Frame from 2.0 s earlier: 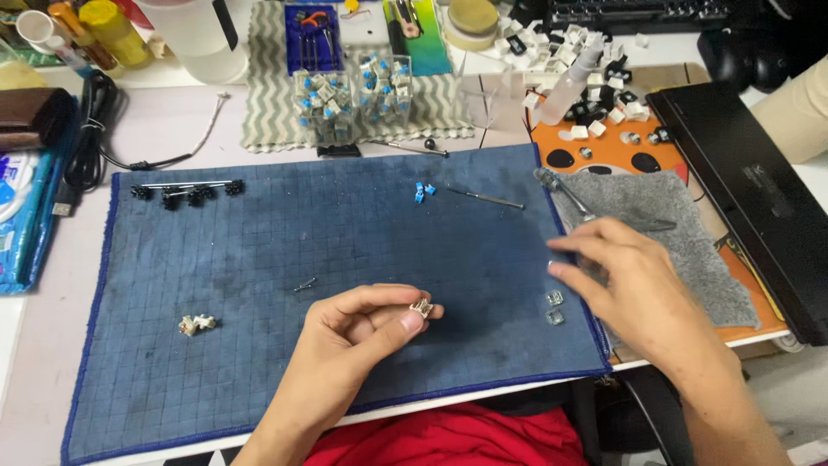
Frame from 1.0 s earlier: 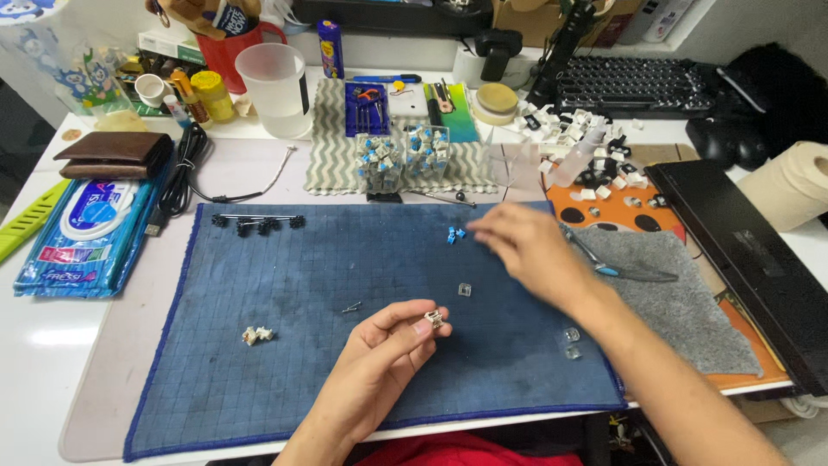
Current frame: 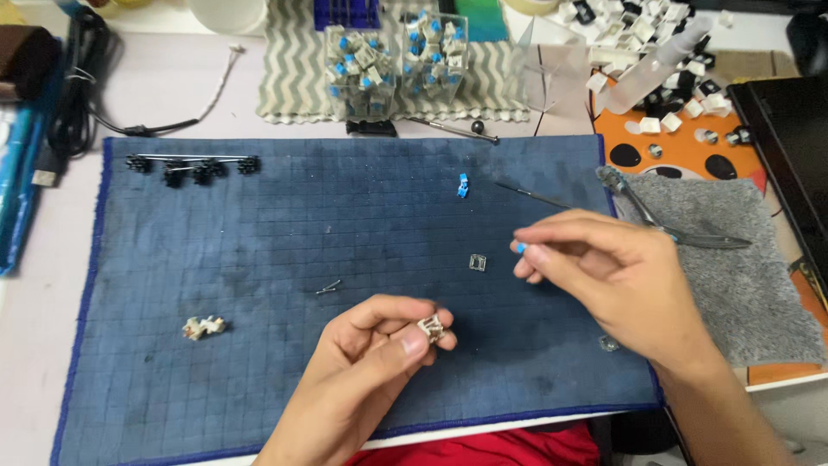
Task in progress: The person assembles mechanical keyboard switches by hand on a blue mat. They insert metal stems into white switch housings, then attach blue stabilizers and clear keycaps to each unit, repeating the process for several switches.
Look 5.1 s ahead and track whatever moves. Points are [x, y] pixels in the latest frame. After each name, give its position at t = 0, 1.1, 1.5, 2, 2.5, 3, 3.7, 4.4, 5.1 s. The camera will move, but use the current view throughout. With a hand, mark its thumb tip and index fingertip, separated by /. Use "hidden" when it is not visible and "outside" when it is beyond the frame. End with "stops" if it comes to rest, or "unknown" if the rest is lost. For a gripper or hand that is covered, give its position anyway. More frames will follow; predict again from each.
clear switch top: [477, 263] [477, 263] [472, 265] [471, 263] hidden hidden [487, 309] [487, 331] [484, 328]
blue switch stem: [521, 247] [468, 259] hidden hidden hidden hidden [490, 319] [490, 336] [485, 333]
left hand: [423, 340]/[435, 316] [419, 343]/[434, 319] [422, 348]/[435, 321] [424, 347]/[437, 318] [425, 341]/[436, 316] [419, 335]/[430, 306] [435, 353]/[441, 326] stops
right hand: [532, 257]/[517, 243] [482, 273]/[477, 257] [493, 267]/[506, 286] [510, 287]/[508, 300] [491, 272]/[484, 279] [485, 299]/[461, 279] [491, 323]/[498, 297] [476, 360]/[488, 328] [491, 352]/[499, 306]

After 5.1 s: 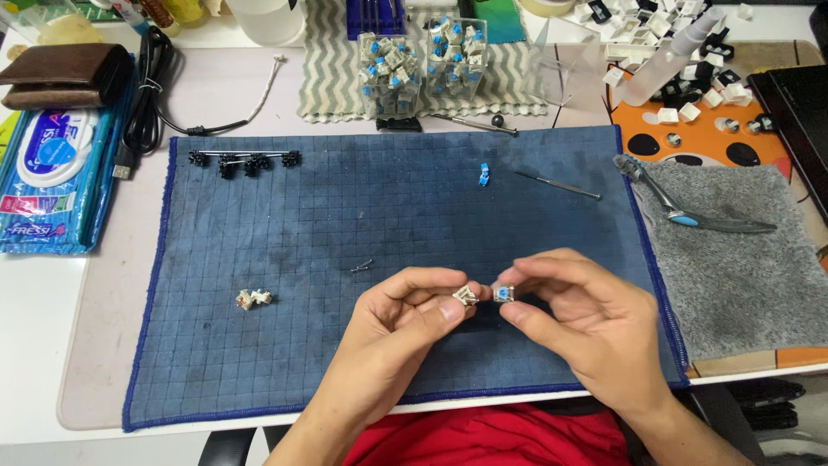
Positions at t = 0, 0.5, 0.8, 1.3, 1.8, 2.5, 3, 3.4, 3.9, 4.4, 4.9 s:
white switch housing: [466, 295] [481, 307] [483, 309] [488, 312] hidden hidden hidden [527, 332] [534, 359] [543, 377] [550, 390]
clear switch top: [503, 294] [507, 312] [504, 314] [499, 320] [506, 326] [525, 328] [543, 346] [540, 336] [543, 358] [552, 378] hidden
blue switch stem: [503, 294] [506, 311] [502, 313] [505, 320] [516, 324] [533, 331] [550, 349] [551, 344] [555, 363] [559, 380] [532, 326]
left hand: [458, 311]/[464, 283] [474, 322]/[485, 301] [476, 322]/[487, 301] [485, 316]/[494, 313] [492, 319]/[505, 314] [507, 322]/[525, 314] [531, 349]/[555, 325] [531, 347]/[541, 326] [533, 367]/[551, 339] [551, 399]/[564, 371] [558, 411]/[578, 387]
right hand: [510, 315]/[516, 270] [502, 324]/[524, 298] [499, 327]/[520, 302] [494, 334]/[516, 303] [513, 344]/[527, 330] [526, 352]/[545, 320] [544, 352]/[569, 320] [550, 357]/[560, 339] [552, 368]/[551, 349] [553, 378]/[562, 351] [539, 377]/[554, 348]

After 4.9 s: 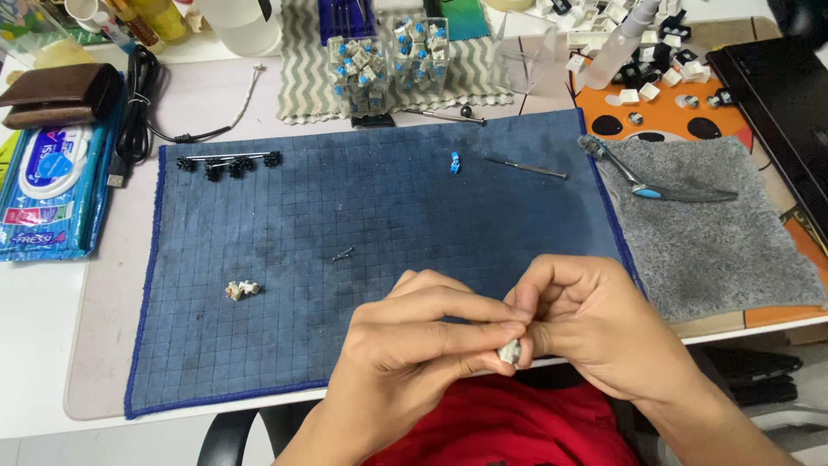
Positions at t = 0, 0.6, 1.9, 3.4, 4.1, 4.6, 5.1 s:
white switch housing: [510, 351] [480, 267] [425, 172] stops
blue switch stem: [497, 297] [483, 262] [427, 167] stops
white switch housing: [234, 291] [234, 291] [196, 272] [441, 278] [449, 293] [458, 298] [459, 292]
small metal spring: [343, 254] [343, 254] [335, 255] [467, 290] [465, 291] [465, 298] [460, 285]
left hand: [509, 363]/[524, 339] [456, 307]/[456, 275] [214, 287]/[199, 271] [444, 299]/[445, 263] [459, 307]/[453, 252] [469, 311]/[454, 257] [464, 310]/[457, 288]
right hand: [507, 346]/[521, 318] [474, 277]/[466, 274] [346, 258]/[348, 253] [484, 299]/[474, 283] [487, 298]/[484, 291] [483, 308]/[481, 299] [486, 301]/[479, 283]

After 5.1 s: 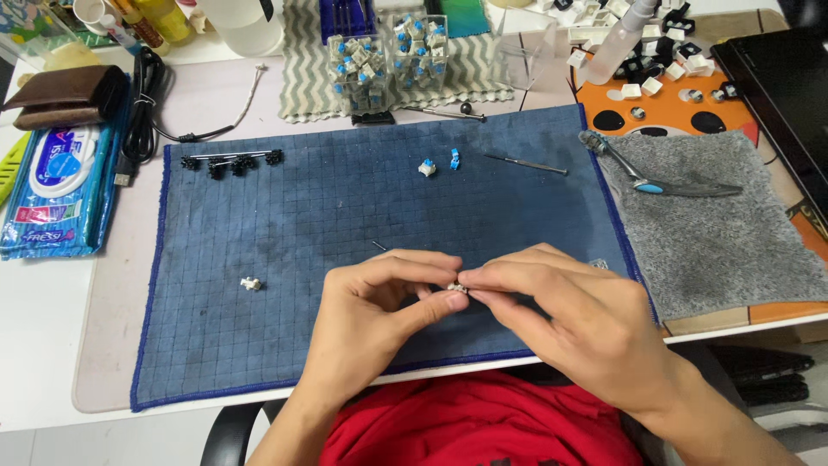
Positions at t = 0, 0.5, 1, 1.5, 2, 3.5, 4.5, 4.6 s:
white switch housing: [457, 287] [448, 269] [443, 271] [432, 270] [428, 269] [423, 268] [437, 266] [439, 268]
small metal spring: [458, 281] [454, 272] [450, 272] [438, 270] [435, 269] [431, 269] [444, 267] [447, 269]
clear switch top: [598, 264] [598, 264] [580, 240] [447, 230] [444, 218] [448, 224] [460, 238] [464, 245]
blue switch stem: [454, 164] [454, 164] [454, 164] [454, 164] [450, 164] [458, 231] [469, 244] [472, 251]
left hand: [462, 306]/[455, 284] [441, 288]/[447, 258] [432, 283]/[441, 258] [420, 281]/[434, 257] [418, 277]/[431, 257] [414, 280]/[424, 256] [432, 279]/[437, 245] [433, 282]/[439, 247]
right hand: [482, 297]/[476, 278] [628, 235]/[608, 230] [597, 248]/[575, 240] [453, 246]/[445, 230] [453, 158]/[440, 148] [474, 227]/[448, 222] [467, 250]/[467, 235] [467, 256]/[465, 237]

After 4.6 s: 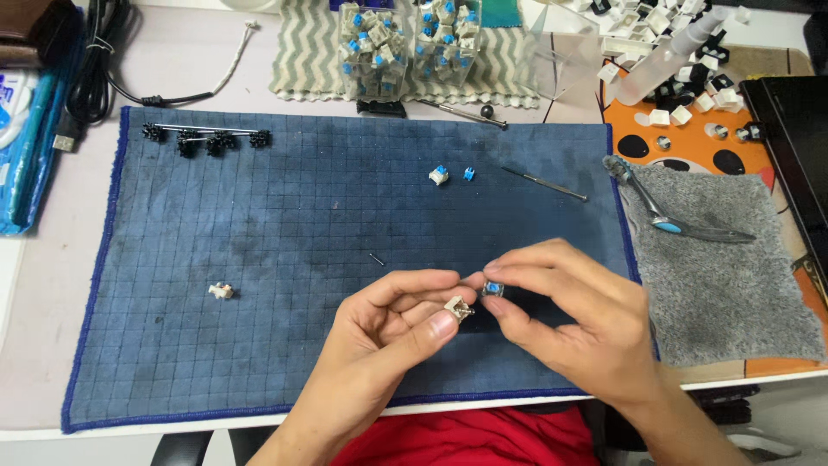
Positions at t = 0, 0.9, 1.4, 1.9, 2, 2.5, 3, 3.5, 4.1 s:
white switch housing: [458, 308] [464, 322] [468, 328] [478, 326] [480, 327] [482, 343] [499, 404] [498, 354] [484, 327]
small metal spring: [467, 311] [475, 325] [481, 329] hidden hidden hidden hidden hidden hidden
clear switch top: [493, 289] [504, 324] [496, 328] [488, 336] [491, 340] [495, 360] [515, 427] [515, 371] [496, 334]
blue switch stem: [493, 287] [506, 317] [497, 323] hidden hidden hidden hidden [507, 355] [488, 317]
left hand: [450, 324]/[459, 282] [464, 350]/[458, 297] [470, 357]/[460, 298] [472, 349]/[468, 298] [474, 351]/[471, 296] [477, 365]/[465, 276] [489, 422]/[497, 328] [488, 367]/[486, 308] [474, 335]/[504, 309]
right hand: [491, 297]/[491, 275] [492, 343]/[504, 311] [489, 342]/[498, 313] [483, 347]/[496, 326] [485, 350]/[498, 329] [513, 366]/[499, 351] [532, 426]/[517, 424] [524, 397]/[515, 370] [508, 357]/[507, 335]

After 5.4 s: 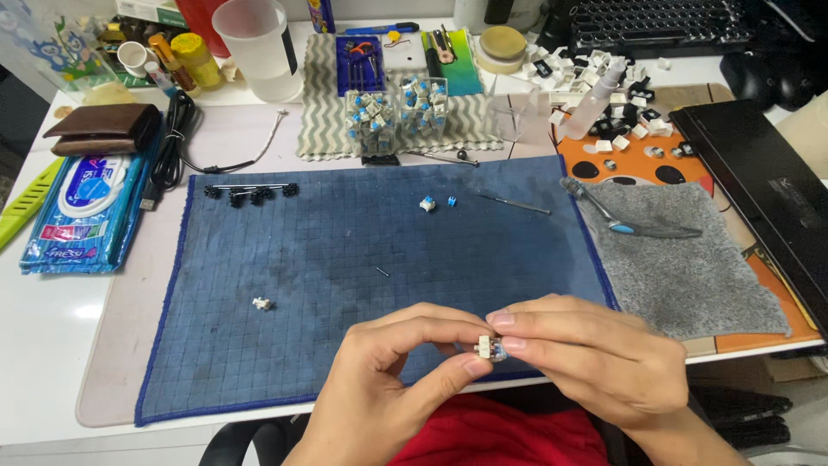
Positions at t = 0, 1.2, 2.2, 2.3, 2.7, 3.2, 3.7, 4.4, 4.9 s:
white switch housing: [485, 347] [480, 323] [489, 328] [490, 333] [496, 342] [484, 329] [476, 255] [464, 220] [455, 196]
clear switch top: [498, 349] [488, 326] [499, 329] [500, 334] [506, 344] [492, 330] hidden hidden [456, 195]
blue switch stem: [499, 349] hidden [503, 329] [503, 334] [508, 344] hidden hidden hidden [455, 195]
white switch housing: [261, 303] [261, 303] [261, 303] [261, 303] [261, 303] [261, 303] [261, 303] [261, 303] [337, 286]
left hand: [487, 367]/[491, 344] [480, 340]/[491, 324] [483, 338]/[492, 323] [483, 342]/[496, 324] [489, 355]/[503, 333] [479, 340]/[491, 319] [434, 302]/[430, 279] [258, 334]/[254, 292] [337, 301]/[351, 286]
right hand: [531, 363]/[511, 342] [506, 341]/[494, 322] [508, 327]/[505, 322] [510, 334]/[507, 327] [515, 334]/[510, 335] [499, 330]/[492, 317] [477, 260]/[474, 244] [449, 207]/[445, 199] [481, 259]/[471, 256]

